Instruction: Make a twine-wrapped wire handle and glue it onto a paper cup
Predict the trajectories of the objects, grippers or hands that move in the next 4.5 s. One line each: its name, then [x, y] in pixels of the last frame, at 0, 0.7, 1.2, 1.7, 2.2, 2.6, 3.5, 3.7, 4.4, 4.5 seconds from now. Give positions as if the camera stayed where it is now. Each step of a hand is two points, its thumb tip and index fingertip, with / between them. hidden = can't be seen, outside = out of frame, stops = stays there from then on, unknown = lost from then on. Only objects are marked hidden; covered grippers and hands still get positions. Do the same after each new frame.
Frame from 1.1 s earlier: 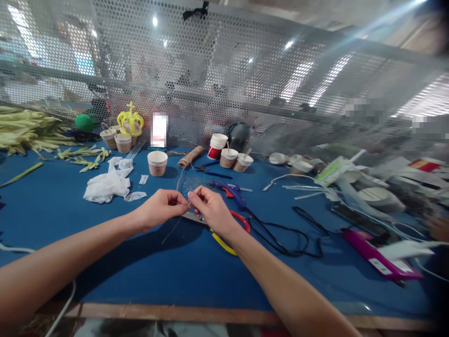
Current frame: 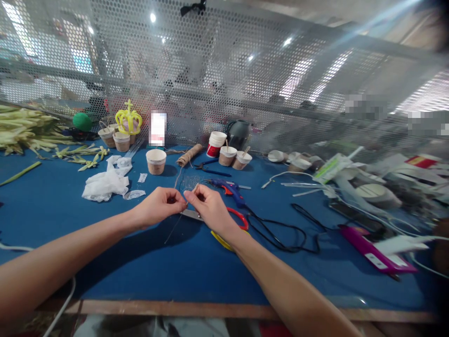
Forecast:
right hand: [185, 191]/[195, 202] [184, 193]/[191, 202] [185, 193]/[187, 198] [185, 192]/[191, 201] [182, 194]/[188, 202] [184, 192]/[189, 199] [184, 193]/[185, 196] [185, 191]/[190, 198] [184, 193]/[190, 200] [184, 194]/[186, 197]

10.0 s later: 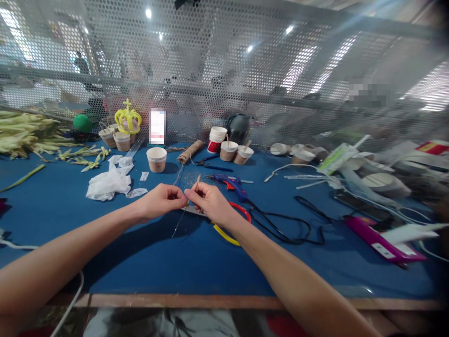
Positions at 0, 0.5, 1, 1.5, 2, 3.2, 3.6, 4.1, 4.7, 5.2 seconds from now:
thin metal wire wrapped with twine: [187, 203] [187, 200] [185, 200] [186, 189] [181, 167] stops
left hand: [190, 200]/[183, 207] [191, 200]/[183, 205] [189, 200]/[182, 205] [192, 189]/[184, 195] [185, 169]/[178, 175] stops
right hand: [185, 190]/[192, 199] [185, 191]/[187, 196] [183, 188]/[191, 196] [185, 179]/[187, 184] [177, 159]/[184, 167] [181, 158]/[187, 167] [179, 159]/[182, 166] [180, 160]/[185, 169] stops

